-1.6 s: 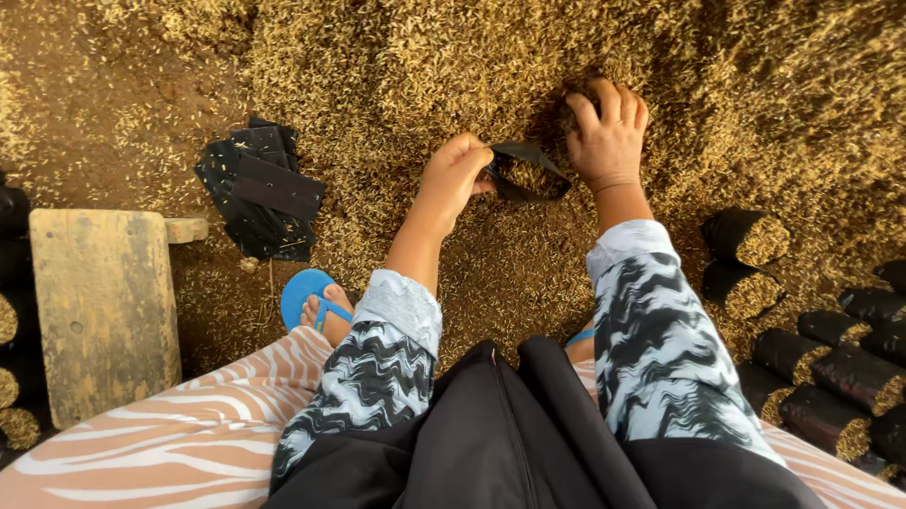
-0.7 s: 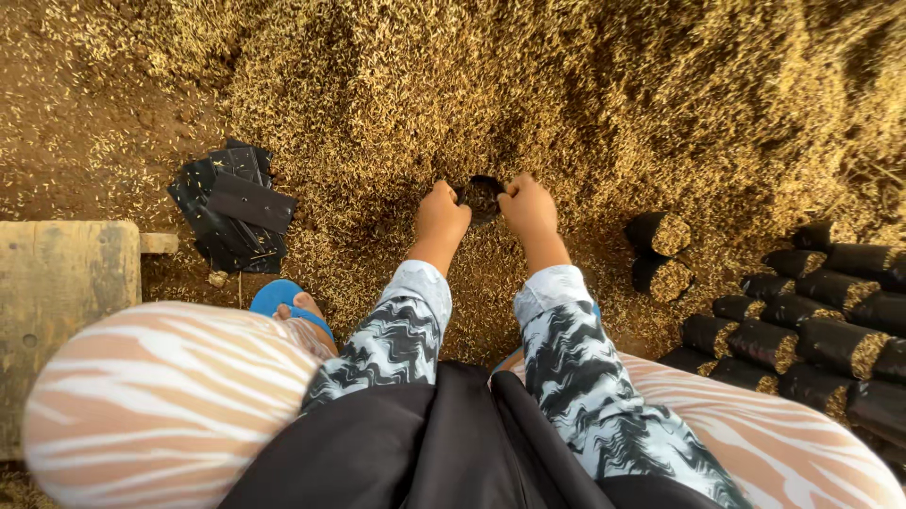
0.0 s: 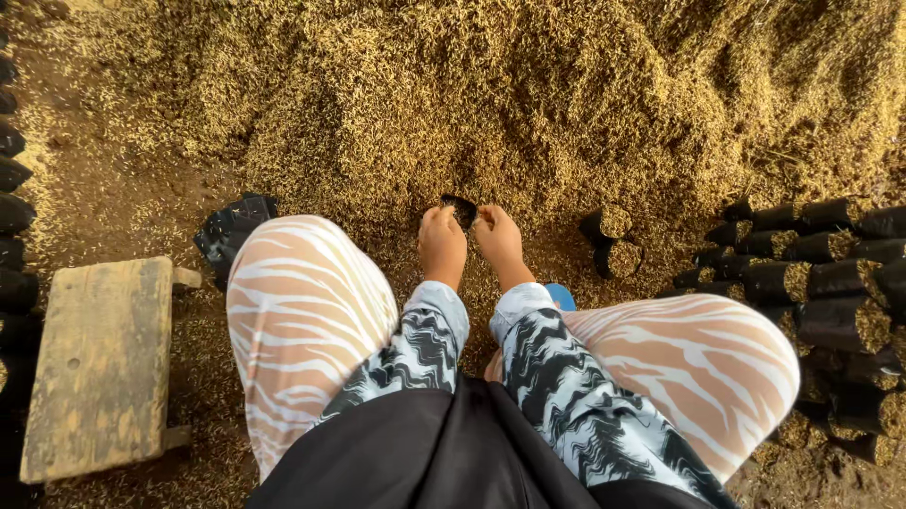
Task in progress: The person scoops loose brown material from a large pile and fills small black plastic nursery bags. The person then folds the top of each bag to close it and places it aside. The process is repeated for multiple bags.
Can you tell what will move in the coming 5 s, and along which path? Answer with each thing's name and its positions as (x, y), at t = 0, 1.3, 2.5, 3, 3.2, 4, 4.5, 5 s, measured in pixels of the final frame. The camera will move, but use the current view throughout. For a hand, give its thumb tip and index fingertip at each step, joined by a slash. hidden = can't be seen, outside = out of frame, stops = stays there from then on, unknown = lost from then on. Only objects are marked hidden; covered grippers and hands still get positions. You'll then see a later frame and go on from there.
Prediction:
left hand: (453, 217)/(450, 208) (459, 207)/(447, 196) (457, 220)/(443, 227) (450, 223)/(447, 229) (448, 225)/(447, 229) (451, 224)/(448, 230) (456, 210)/(450, 210) (452, 216)/(445, 204)
right hand: (477, 219)/(482, 210) (594, 74)/(629, 36) (474, 206)/(460, 199) (473, 241)/(458, 216) (469, 243)/(457, 223) (476, 228)/(464, 223) (477, 222)/(490, 219) (472, 231)/(468, 217)

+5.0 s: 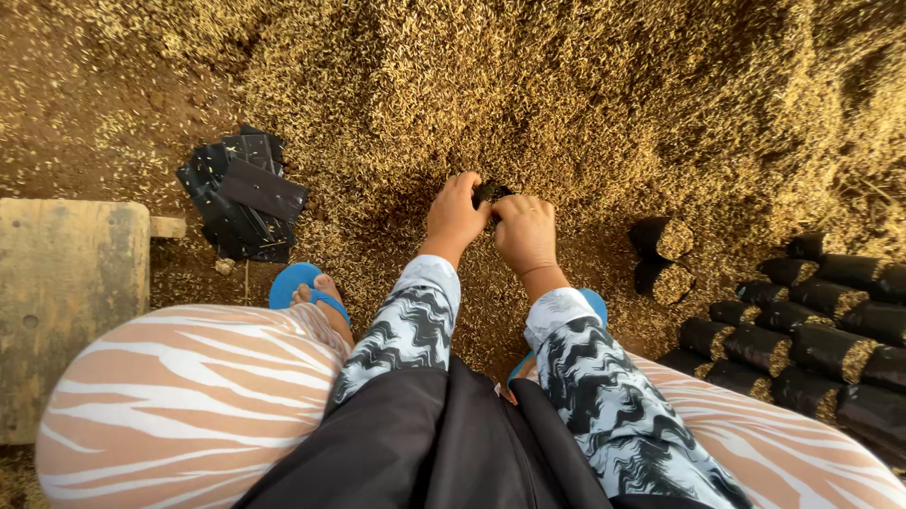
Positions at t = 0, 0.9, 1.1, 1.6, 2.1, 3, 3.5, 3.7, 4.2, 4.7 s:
left hand: (486, 203)/(477, 186) (485, 203)/(467, 204) (482, 213)/(472, 215) (486, 207)/(471, 216) (488, 212)/(473, 216) (479, 206)/(473, 210) (483, 202)/(472, 210) (481, 197)/(470, 208) (481, 196)/(471, 207) (480, 213)/(472, 215)
right hand: (506, 221)/(502, 204) (518, 194)/(523, 185) (509, 201)/(520, 200) (521, 166)/(561, 127) (532, 167)/(546, 147) (502, 242)/(492, 200) (559, 178)/(552, 164) (605, 166)/(636, 162) (548, 161)/(574, 148) (510, 200)/(505, 183)

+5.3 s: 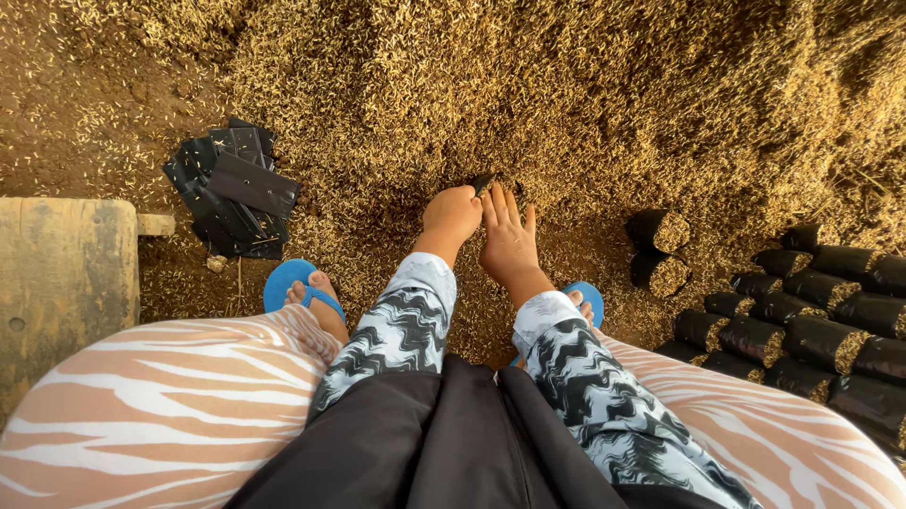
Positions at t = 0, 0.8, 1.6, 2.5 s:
left hand: (476, 200)/(472, 207) (484, 209)/(481, 180) (477, 200)/(468, 203) (495, 171)/(488, 165)
right hand: (495, 241)/(487, 193) (511, 158)/(540, 145) (506, 203)/(502, 174) (513, 168)/(514, 160)

